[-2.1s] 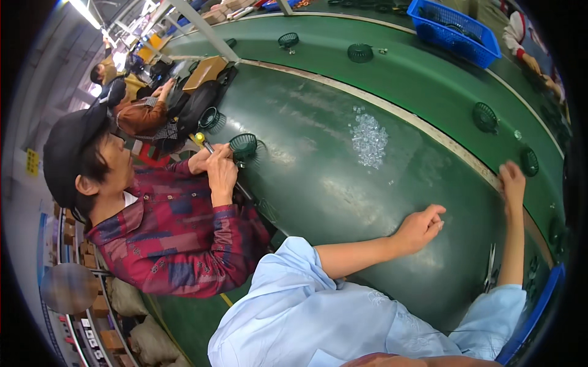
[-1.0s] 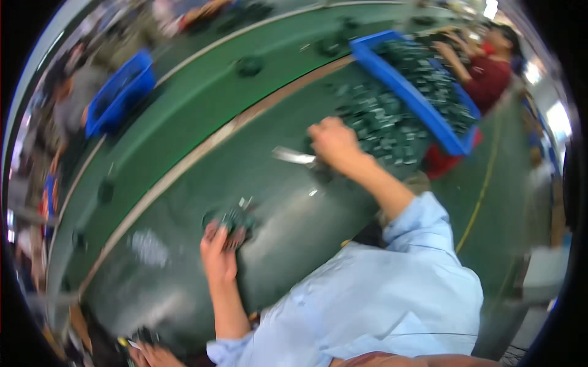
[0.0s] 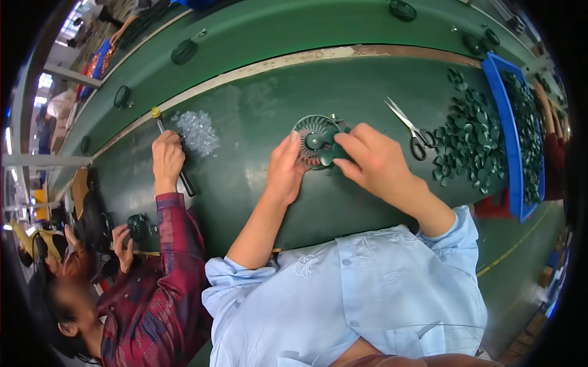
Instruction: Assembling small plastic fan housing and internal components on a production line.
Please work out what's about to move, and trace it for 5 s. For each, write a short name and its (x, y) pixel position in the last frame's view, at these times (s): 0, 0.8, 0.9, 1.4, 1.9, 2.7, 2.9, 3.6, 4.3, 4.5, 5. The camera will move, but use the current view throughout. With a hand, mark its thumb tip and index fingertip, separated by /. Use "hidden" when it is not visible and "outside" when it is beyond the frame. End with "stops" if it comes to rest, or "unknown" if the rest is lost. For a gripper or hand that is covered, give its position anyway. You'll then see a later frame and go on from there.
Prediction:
round green fan housing: (317, 141) (312, 141) (310, 141) (311, 138) (321, 147) (442, 26) stops
round green fan housing: (184, 51) (184, 51) (184, 51) (184, 51) (184, 51) (184, 51) (184, 51) (241, 30) (305, 136) (312, 139) (291, 142)
green plastic fan blade: (322, 143) (312, 140) (308, 139) (310, 138) (324, 143) (442, 26) stops
green plastic fan blade: hidden hidden hidden hidden hidden hidden hidden (406, 142) (360, 167) (304, 151) (276, 143)
left hand: (294, 132)/(313, 129) (309, 140)/(304, 127) (307, 139)/(302, 128) (307, 141)/(304, 133) (303, 150)/(295, 134) (327, 161)/(325, 144) (330, 93)/(322, 66) (255, 15)/(244, 16) (290, 125)/(300, 121) (290, 126)/(309, 126) (301, 135)/(296, 122)
right hand: (343, 162)/(341, 140) (328, 137)/(321, 108) (330, 141)/(325, 113) (317, 150)/(314, 135) (318, 156)/(316, 134) (449, 74)/(451, 67) (445, 69)/(443, 67) (358, 163)/(356, 152) (362, 165)/(362, 143) (331, 160)/(328, 138) (321, 138)/(320, 111)

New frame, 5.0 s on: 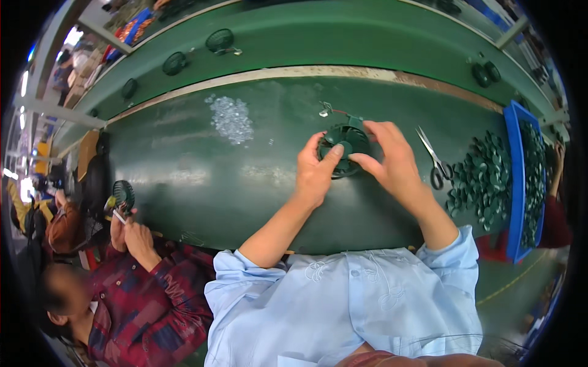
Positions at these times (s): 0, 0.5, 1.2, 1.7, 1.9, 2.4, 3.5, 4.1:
round green fan housing: (344, 150) (379, 149) (460, 50) stops
round green fan housing: (220, 41) (220, 41) (220, 41) (297, 31) (356, 109) (359, 163) (381, 172) (463, 71)
green plastic fan blade: (344, 149) (386, 148) (460, 50) stops
green plastic fan blade: hidden hidden (487, 135) (400, 158) (404, 160) (409, 175) (384, 171) (463, 71)
left hand: (341, 146)/(337, 132) (347, 152)/(337, 131) (292, 41)/(278, 25) (297, 46)/(298, 44) (351, 133)/(352, 128) (339, 141)/(333, 136) (357, 167)/(350, 153) (300, 77)/(288, 53)
right hand: (361, 153)/(365, 128) (362, 151)/(365, 146) (482, 140)/(481, 134) (394, 179)/(394, 155) (394, 176)/(393, 151) (413, 175)/(400, 163) (368, 172)/(374, 151) (445, 111)/(445, 100)

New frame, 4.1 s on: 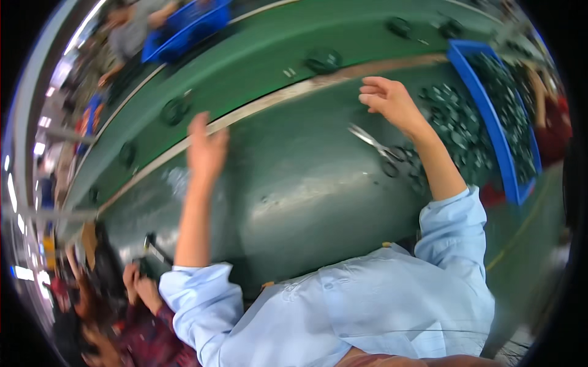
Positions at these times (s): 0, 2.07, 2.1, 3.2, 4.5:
round green fan housing: (175, 111) (297, 189) (295, 188) (291, 190) (373, 49)
round green fan housing: (128, 153) (128, 153) (128, 153) (128, 153) (269, 150)
green plastic fan blade: hidden (295, 183) (294, 182) (296, 183) (373, 49)
left hand: (220, 131)/(203, 114) (288, 181)/(290, 176) (292, 181)/(291, 174) (288, 188)/(281, 174) (275, 165)/(274, 158)
right hand: (365, 95)/(364, 83) (300, 196)/(290, 180) (299, 195)/(289, 179) (297, 191)/(297, 178) (415, 169)/(415, 156)

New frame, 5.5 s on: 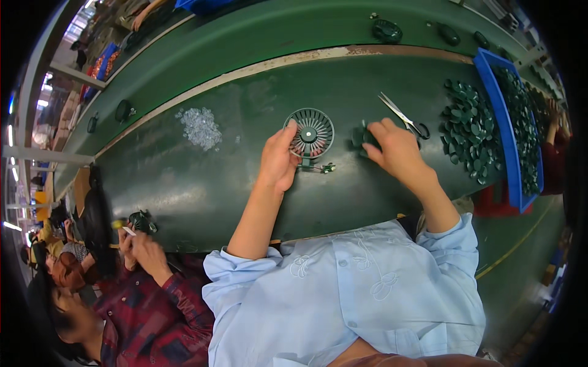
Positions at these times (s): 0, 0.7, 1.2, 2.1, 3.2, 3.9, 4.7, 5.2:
round green fan housing: (310, 133) (329, 133) (334, 143) (423, 22) stops
round green fan housing: (123, 110) (123, 110) (123, 110) (123, 110) (295, 71) (332, 138) (338, 145) (315, 105)
green plastic fan blade: (365, 140) (357, 124) (368, 128) (377, 5) (377, 5) (377, 5) hidden hidden
green plastic fan blade: hidden hidden hidden hidden (377, 147) (334, 141) (347, 138) (320, 103)
left hand: (290, 121)/(305, 127) (305, 139)/(303, 131) (312, 147)/(303, 131) (314, 105)/(306, 87) (311, 97)/(315, 91) (321, 120)/(322, 128) (332, 146)/(324, 133) (305, 102)/(295, 95)
right hand: (369, 148)/(371, 134) (315, 151)/(316, 139) (323, 158)/(326, 139) (455, 87)/(450, 81) (376, 147)/(374, 129) (353, 158)/(352, 138) (341, 146)/(342, 134) (316, 102)/(323, 98)

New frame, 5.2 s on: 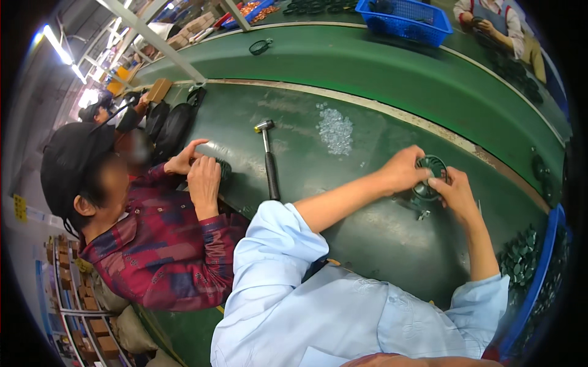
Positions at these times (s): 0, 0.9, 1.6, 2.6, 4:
round green fan housing: (428, 177) (532, 183) stops
round green fan housing: (260, 47) (260, 47) (334, 35) (468, 237) (457, 221)
green plastic fan blade: (429, 176) (532, 183) stops
green plastic fan blade: hidden hidden hidden (531, 250) (453, 218)
left hand: (428, 172)/(422, 160) (277, 51)/(274, 46) (319, 41)/(322, 38) (425, 184)/(421, 180) (421, 210)/(420, 188)
right hand: (435, 178)/(440, 178) (423, 202)/(425, 195) (409, 196)/(412, 188) (507, 242)/(508, 242) (431, 215)/(441, 213)

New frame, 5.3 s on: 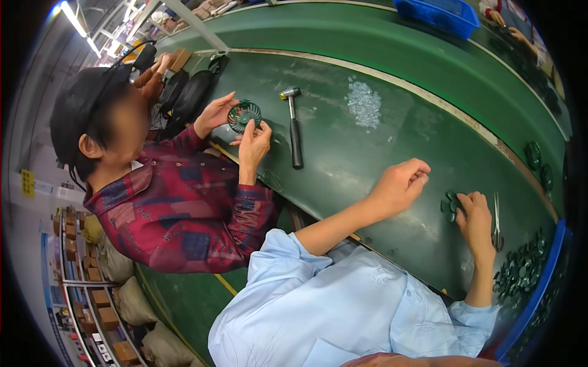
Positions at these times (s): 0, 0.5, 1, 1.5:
green plastic fan blade: (453, 206) (450, 209) (450, 208) (452, 180)
left hand: (424, 180)/(426, 171) (413, 185)/(415, 176) (335, 152)/(338, 143) (428, 181)/(437, 168)
right hand: (463, 214)/(462, 197) (454, 218)/(457, 202) (454, 216)/(458, 200) (452, 184)/(460, 175)

